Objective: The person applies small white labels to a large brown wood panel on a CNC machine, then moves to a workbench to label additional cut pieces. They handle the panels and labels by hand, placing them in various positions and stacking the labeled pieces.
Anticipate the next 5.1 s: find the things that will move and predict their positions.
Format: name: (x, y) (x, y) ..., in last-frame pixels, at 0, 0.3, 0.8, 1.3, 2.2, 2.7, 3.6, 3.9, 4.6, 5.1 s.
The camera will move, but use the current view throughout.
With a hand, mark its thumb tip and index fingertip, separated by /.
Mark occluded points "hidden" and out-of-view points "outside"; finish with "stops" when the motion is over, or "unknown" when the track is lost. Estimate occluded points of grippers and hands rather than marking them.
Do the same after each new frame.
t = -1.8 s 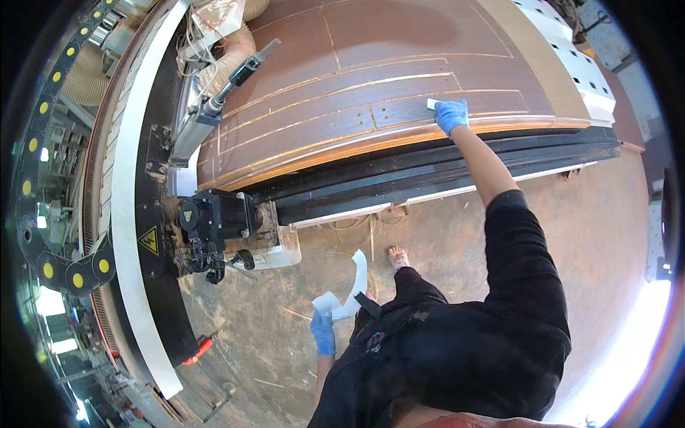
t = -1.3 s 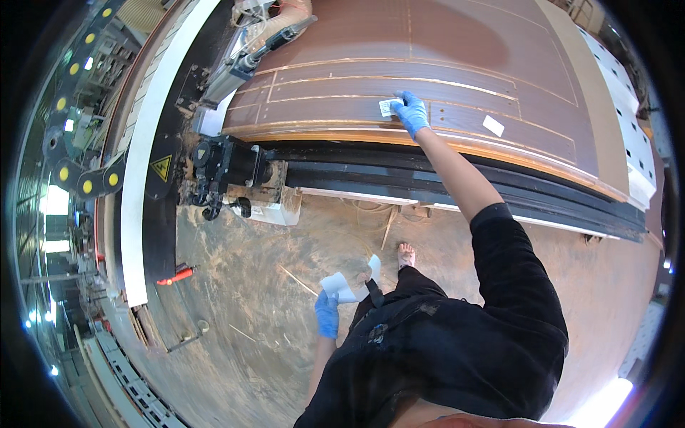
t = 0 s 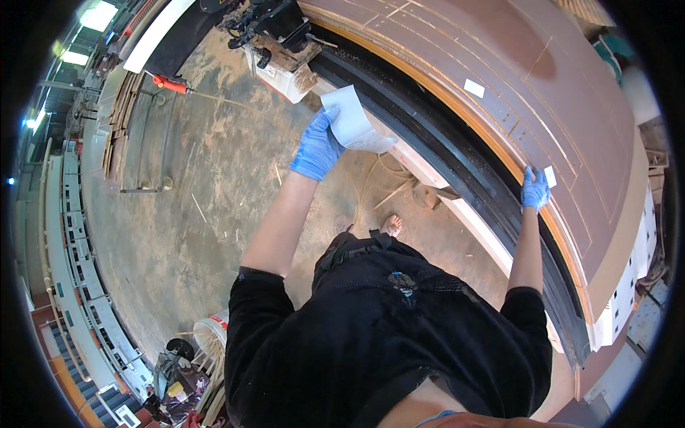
long white label backing strip: (351, 121) (354, 119) (284, 129) (219, 140) (245, 75) (252, 50) (255, 31) (256, 10) (269, 8) (258, 47)
small white label: hidden hidden (270, 102) (204, 115) (276, 14) outside outside stops
small white label: hidden hidden hidden hidden hidden hidden hidden hidden (275, 7) outside
left hand: (334, 109)/(340, 100) (335, 92)/(348, 88) (279, 133)/(284, 118) (220, 139)/(220, 127) (245, 80)/(247, 77) (250, 56)/(251, 54) (253, 33)/(256, 33) (255, 10)/(256, 9) (272, 9)/(272, 7) (258, 51)/(257, 50)
right hand: (528, 169)/(538, 169) (397, 140)/(398, 112) (287, 121)/(297, 88) (222, 118)/(222, 109) (288, 11)/(287, 11) outside outside outside (276, 1)/(276, 1) outside

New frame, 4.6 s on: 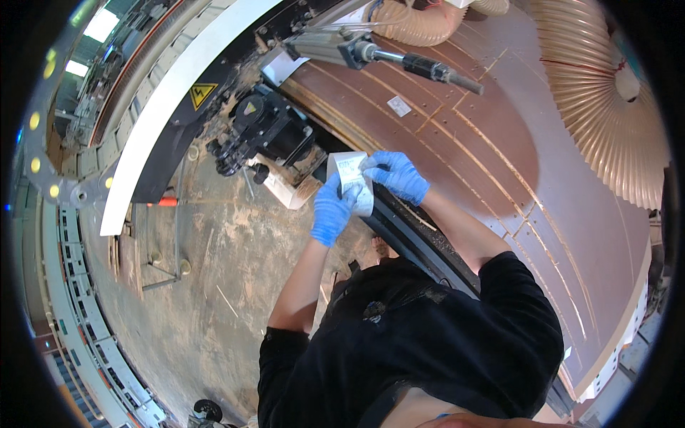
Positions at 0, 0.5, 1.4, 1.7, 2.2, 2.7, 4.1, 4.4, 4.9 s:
long white label backing strip: (351, 182) (327, 228) (333, 225) (313, 216) (248, 270) (186, 315) (194, 260) (198, 239) (181, 178)
small white label: (353, 167) (383, 129) (430, 74) stops
small white label: hidden hidden hidden hidden hidden hidden (206, 260) (188, 260) (204, 180)
left hand: (357, 187)/(352, 175) (330, 241)/(325, 232) (326, 226)/(324, 215) (316, 221)/(312, 208) (259, 280)/(251, 268) (191, 317)/(186, 309) (204, 257)/(210, 251) (193, 242)/(200, 233) (178, 178)/(184, 169)
right hand: (367, 175)/(364, 170) (426, 80)/(428, 77) (360, 200)/(355, 182) (331, 229)/(321, 208) (261, 275)/(250, 262) (189, 309)/(185, 305) (191, 275)/(195, 276) (187, 269)/(190, 265) (198, 187)/(204, 183)

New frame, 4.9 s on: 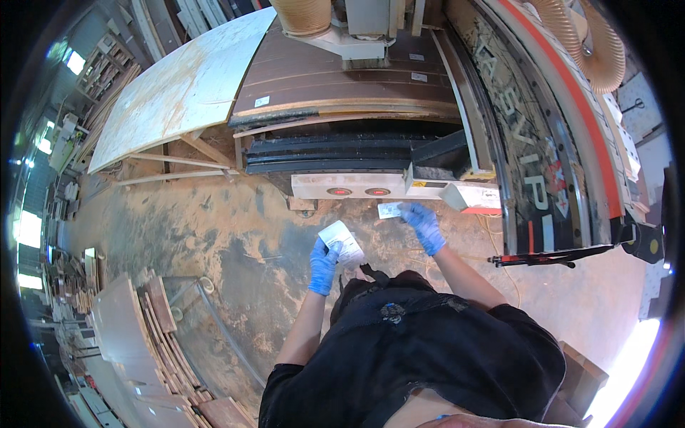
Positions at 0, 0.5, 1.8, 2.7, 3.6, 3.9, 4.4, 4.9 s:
long white label backing strip: (340, 242) (325, 199) (318, 125) (283, 111) (353, 125) stops
small white label: (390, 211) (429, 126) (443, 97) stops
small white label: hidden hidden hidden (294, 111) (447, 111) (463, 109) stops
left hand: (340, 243)/(334, 231) (324, 200)/(321, 193) (314, 123)/(314, 118) (287, 119)/(286, 108) (352, 131)/(352, 124) stops
right hand: (402, 213)/(400, 209) (437, 128)/(439, 125) (349, 117)/(348, 110) (293, 114)/(294, 109) (453, 108)/(453, 109) (466, 106)/(469, 104) stops

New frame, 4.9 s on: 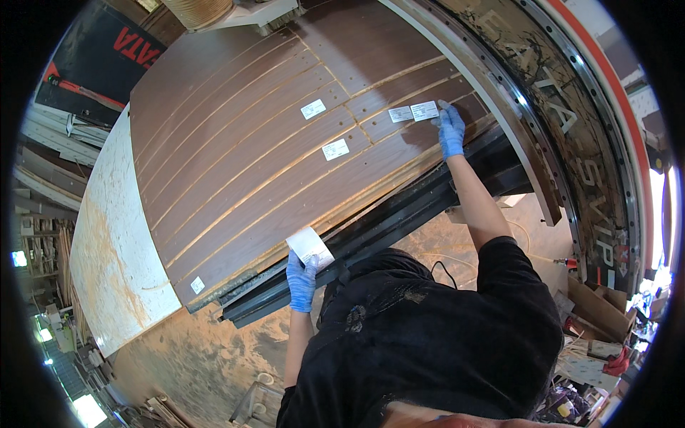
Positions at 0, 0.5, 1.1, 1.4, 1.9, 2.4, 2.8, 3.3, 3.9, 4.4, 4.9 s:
long white label backing strip: (310, 248) (309, 249) (275, 254) (256, 258) (246, 281) (264, 256) (273, 237) (268, 246) (293, 158) (293, 141) (291, 143)
small white label: (425, 110) (414, 113) (339, 155) (255, 202) (224, 237) (245, 237) (287, 100) (285, 85) (282, 115) stops
small white label: hidden hidden hidden hidden hidden (253, 258) (276, 128) (273, 123) (466, 81) (461, 73) (464, 70)
left hand: (315, 256)/(304, 242) (315, 256)/(305, 244) (272, 255)/(262, 243) (249, 256)/(242, 243) (231, 273)/(235, 255) (254, 240)/(259, 233) (259, 228)/(258, 225) (255, 232)/(254, 229) (286, 126)/(274, 118) (287, 120)/(277, 119) (267, 126)/(264, 125)
right hand: (441, 110)/(439, 101) (430, 112)/(430, 103) (353, 156)/(352, 139) (279, 229)/(271, 208) (251, 267)/(242, 257) (267, 252)/(265, 249) (287, 123)/(290, 119) (286, 112)/(289, 100) (470, 83)/(475, 81) (469, 76)/(472, 75) (333, 119)/(327, 110)

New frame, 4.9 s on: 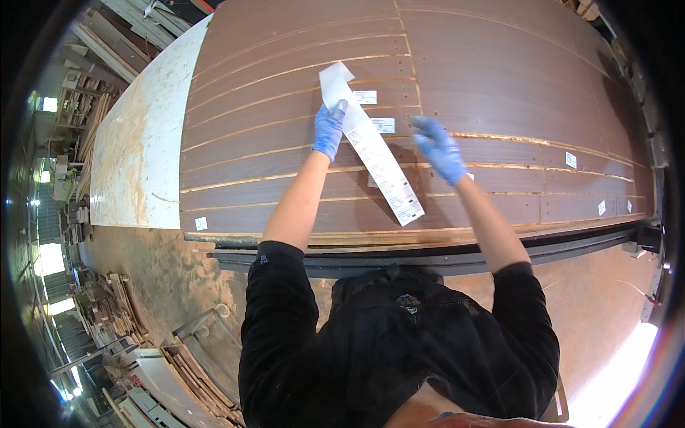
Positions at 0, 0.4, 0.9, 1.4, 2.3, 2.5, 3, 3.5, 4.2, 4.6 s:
long white label backing strip: (362, 134) (311, 161) (280, 138) (285, 131) (281, 113) (283, 113) (282, 117) (281, 110) (286, 100) (283, 90)
small white label: hidden (300, 156) (325, 86) (354, 73) stops
small white label: hidden hidden hidden hidden (277, 99) (318, 58) (329, 55) stops
small white label: hidden hidden hidden hidden hidden hidden hidden (283, 116) (336, 33) (341, 33)
left hand: (344, 103)/(342, 98) (295, 128)/(298, 122) (257, 115)/(257, 112) (263, 104)/(264, 101) (259, 99)/(258, 99) (257, 91)/(255, 91) (258, 89)/(257, 88) (256, 87)/(255, 86) (256, 85)/(254, 87) (249, 81)/(253, 85)
right hand: (420, 138)/(418, 123) (310, 150)/(306, 143) (334, 85)/(339, 83) (360, 76)/(363, 62) (292, 96)/(292, 93) (330, 56)/(333, 54) (293, 99)/(293, 92) (287, 109)/(287, 105) (342, 35)/(345, 25) (309, 90)/(313, 86)

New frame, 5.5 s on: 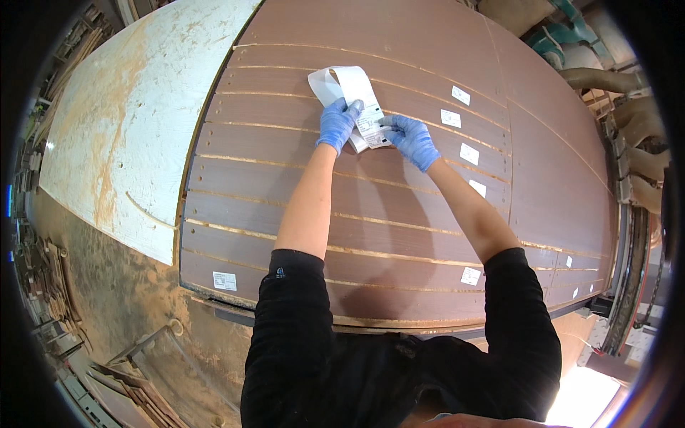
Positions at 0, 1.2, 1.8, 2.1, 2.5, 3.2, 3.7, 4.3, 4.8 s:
long white label backing strip: (355, 94) (353, 95) (460, 120) (450, 136) (455, 148) (472, 153) (538, 273) (513, 355) (500, 384)
small white label: (369, 120) (430, 61) stops
small white label: hidden (389, 131) (493, 181) (535, 147) (537, 106) (542, 114) stops
left hand: (361, 105)/(359, 104) (370, 109)/(368, 111) (476, 153)/(471, 147) (472, 166)/(459, 163) (471, 177)/(462, 173) (479, 172)/(472, 166) (526, 302)/(523, 294) (511, 373)/(505, 373) (506, 392)/(501, 393)
right hand: (386, 134)/(381, 124) (409, 108)/(406, 94) (500, 174)/(498, 167) (535, 143)/(535, 139) (537, 108)/(538, 106) (540, 192)/(534, 181) (537, 310)/(544, 297) (500, 390)/(505, 387) (495, 412)/(498, 411)

